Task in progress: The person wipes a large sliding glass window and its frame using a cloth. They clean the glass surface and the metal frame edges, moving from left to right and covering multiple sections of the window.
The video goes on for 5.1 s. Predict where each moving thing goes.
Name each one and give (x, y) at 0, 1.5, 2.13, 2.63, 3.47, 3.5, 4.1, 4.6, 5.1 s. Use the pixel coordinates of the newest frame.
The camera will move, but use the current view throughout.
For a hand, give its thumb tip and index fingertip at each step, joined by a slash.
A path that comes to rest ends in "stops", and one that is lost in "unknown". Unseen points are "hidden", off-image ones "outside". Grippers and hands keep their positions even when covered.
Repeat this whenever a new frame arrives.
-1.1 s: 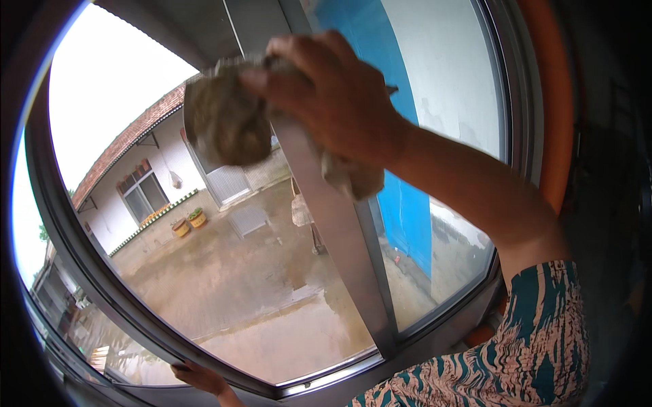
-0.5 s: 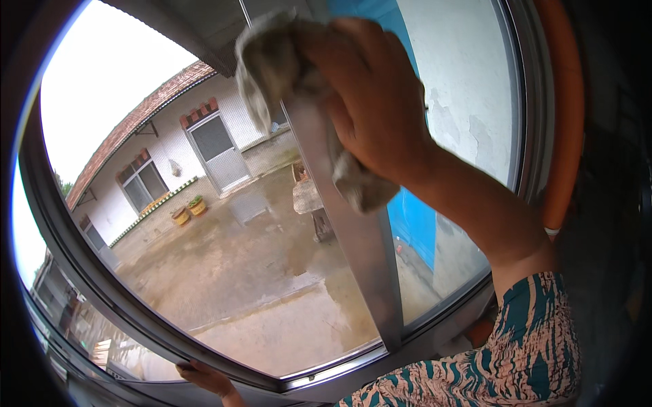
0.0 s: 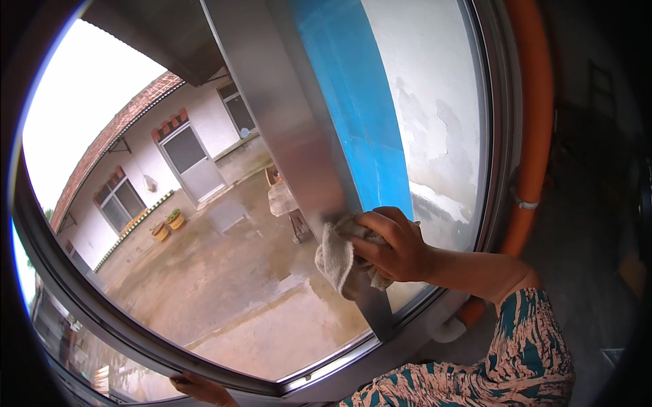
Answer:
crumpled grey-beige cloth: (348, 254) (384, 212) (345, 269) (251, 167) (284, 211) (276, 215) (283, 223) (302, 265) (333, 320)
metal-framed sliding glass window panel: (382, 158) (321, 192) (309, 200) (327, 223) (279, 263) (276, 264) (271, 270) (281, 247) (285, 230)
left hand: (183, 372)/(171, 375) (281, 329)/(243, 333) (298, 333)/(256, 341) (319, 332)/(271, 340) (270, 353)/(228, 360) (267, 355)/(228, 361) (238, 366)/(247, 342) (237, 352)/(251, 329) (231, 336)/(248, 314)
right hand: (356, 250)/(349, 237) (379, 205)/(379, 187) (340, 257)/(331, 259) (241, 106)/(224, 91) (265, 164)/(239, 152) (259, 168)/(233, 158) (257, 149)/(241, 141) (315, 267)/(302, 248) (345, 314)/(330, 313)

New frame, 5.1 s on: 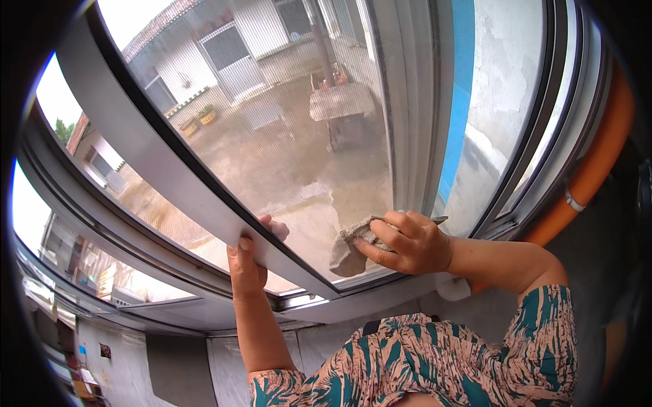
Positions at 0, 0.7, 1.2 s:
crumpled grey-beige cloth: (362, 244) (337, 186) (376, 271)
metal-framed sliding glass window panel: (331, 127) (321, 157) (323, 168)
left hand: (241, 243)/(265, 217) (232, 244)/(249, 234) (323, 306)/(257, 272)
right hand: (375, 241)/(361, 237) (361, 180)/(346, 172) (387, 260)/(371, 246)

